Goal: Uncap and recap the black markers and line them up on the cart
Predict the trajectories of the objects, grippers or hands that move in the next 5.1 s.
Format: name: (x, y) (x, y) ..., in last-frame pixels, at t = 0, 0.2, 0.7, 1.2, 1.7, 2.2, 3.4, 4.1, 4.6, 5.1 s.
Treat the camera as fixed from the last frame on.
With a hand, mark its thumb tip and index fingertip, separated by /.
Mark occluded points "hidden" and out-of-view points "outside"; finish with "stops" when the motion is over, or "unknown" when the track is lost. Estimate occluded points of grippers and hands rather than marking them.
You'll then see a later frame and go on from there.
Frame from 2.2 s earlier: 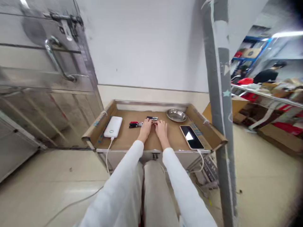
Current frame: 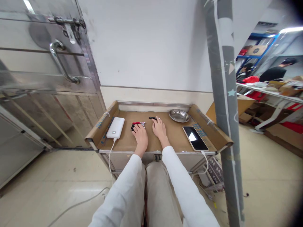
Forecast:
black marker: (153, 118) (153, 118) (153, 118) (153, 118) (153, 118) (157, 119) (152, 126) hidden hidden hidden
left hand: (141, 129)/(141, 127) (143, 128)/(142, 126) (151, 124)/(153, 124) (153, 123)/(154, 124) (153, 125)/(156, 123) (158, 122)/(158, 119) (152, 127)/(152, 127) (142, 130)/(142, 127) (154, 128)/(155, 128) (154, 129)/(156, 129)
right hand: (155, 124)/(153, 119) (153, 123)/(152, 119) (158, 123)/(157, 122) (159, 124)/(157, 124) (159, 125)/(158, 125) (162, 124)/(161, 124) (156, 132)/(153, 121) (158, 130)/(155, 127) (159, 130)/(157, 129) (159, 129)/(157, 129)

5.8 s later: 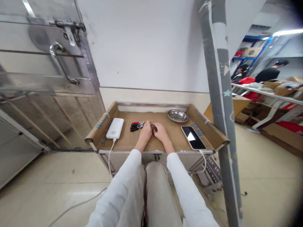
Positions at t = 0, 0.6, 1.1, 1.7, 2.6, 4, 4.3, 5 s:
black marker: (136, 130) (136, 130) (136, 130) (136, 130) (136, 130) (152, 126) (152, 125) (151, 123)
left hand: (151, 127)/(152, 125) (152, 122)/(151, 120) (147, 120)/(148, 118) (149, 124)/(152, 123) (152, 124)/(153, 125) (152, 126)/(150, 124) (152, 124)/(150, 121) (147, 121)/(147, 119)

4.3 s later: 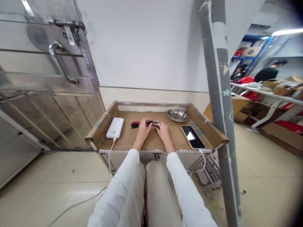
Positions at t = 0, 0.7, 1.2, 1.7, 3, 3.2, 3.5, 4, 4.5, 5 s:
black marker: (135, 127) (135, 127) (135, 127) (135, 127) (135, 127) (135, 127) (135, 127) (136, 127) (150, 125) (151, 124)
left hand: (151, 124)/(150, 120) (147, 121)/(147, 118) (146, 121)/(146, 119) (149, 123)/(149, 122) (150, 125)/(151, 126) (149, 125)/(151, 126) (144, 125)/(147, 124) (140, 127)/(140, 125) (151, 125)/(151, 124) (152, 123)/(149, 120)
right hand: (156, 127)/(154, 125) (156, 126)/(153, 125) (156, 125)/(154, 125) (161, 123)/(160, 123) (156, 126)/(156, 124) (158, 126)/(156, 125) (159, 126)/(155, 126) (159, 126)/(156, 126) (155, 127)/(152, 121) (153, 128)/(150, 125)

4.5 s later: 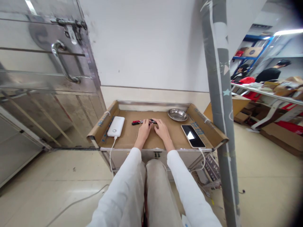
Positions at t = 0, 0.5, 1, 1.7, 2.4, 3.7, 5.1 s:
black marker: (136, 124) (136, 124) (136, 124) (136, 124) (136, 124) (136, 124) (152, 122)
left hand: (152, 124)/(151, 123) (152, 122)/(149, 119) (148, 119)/(147, 116) (147, 119)/(147, 115) (151, 126)/(151, 125) (150, 125)/(150, 126) (153, 122)/(150, 117)
right hand: (156, 126)/(152, 120) (154, 127)/(151, 123) (155, 126)/(153, 123) (154, 125)/(153, 124) (156, 124)/(154, 123) (159, 126)/(156, 126) (154, 125)/(152, 123)

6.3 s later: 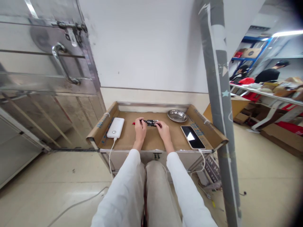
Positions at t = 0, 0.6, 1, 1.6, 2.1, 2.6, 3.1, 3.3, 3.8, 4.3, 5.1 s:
red marker: (134, 124) (134, 124) (134, 124) (134, 124) (134, 124) (138, 123) (152, 125) (151, 124) (149, 122) (153, 126) (153, 127)
left hand: (142, 121)/(144, 119) (149, 128)/(151, 126) (150, 128)/(152, 127) (149, 126)/(150, 127) (146, 125)/(147, 125) (139, 125)/(140, 125) (154, 125)/(154, 122) (153, 124)/(151, 119) (148, 122)/(146, 119) (154, 127)/(152, 126) (150, 127)/(152, 127)

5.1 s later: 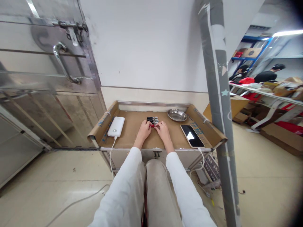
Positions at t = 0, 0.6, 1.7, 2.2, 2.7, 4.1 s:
left hand: (150, 126)/(152, 126) (150, 127)/(151, 128) (143, 126)/(144, 125) (143, 126)/(144, 125) (150, 128)/(151, 128) (151, 124)/(153, 124)
right hand: (155, 127)/(155, 127) (158, 126)/(157, 126) (162, 127)/(161, 126) (162, 127)/(161, 126) (159, 126)/(157, 126) (157, 125)/(155, 123)

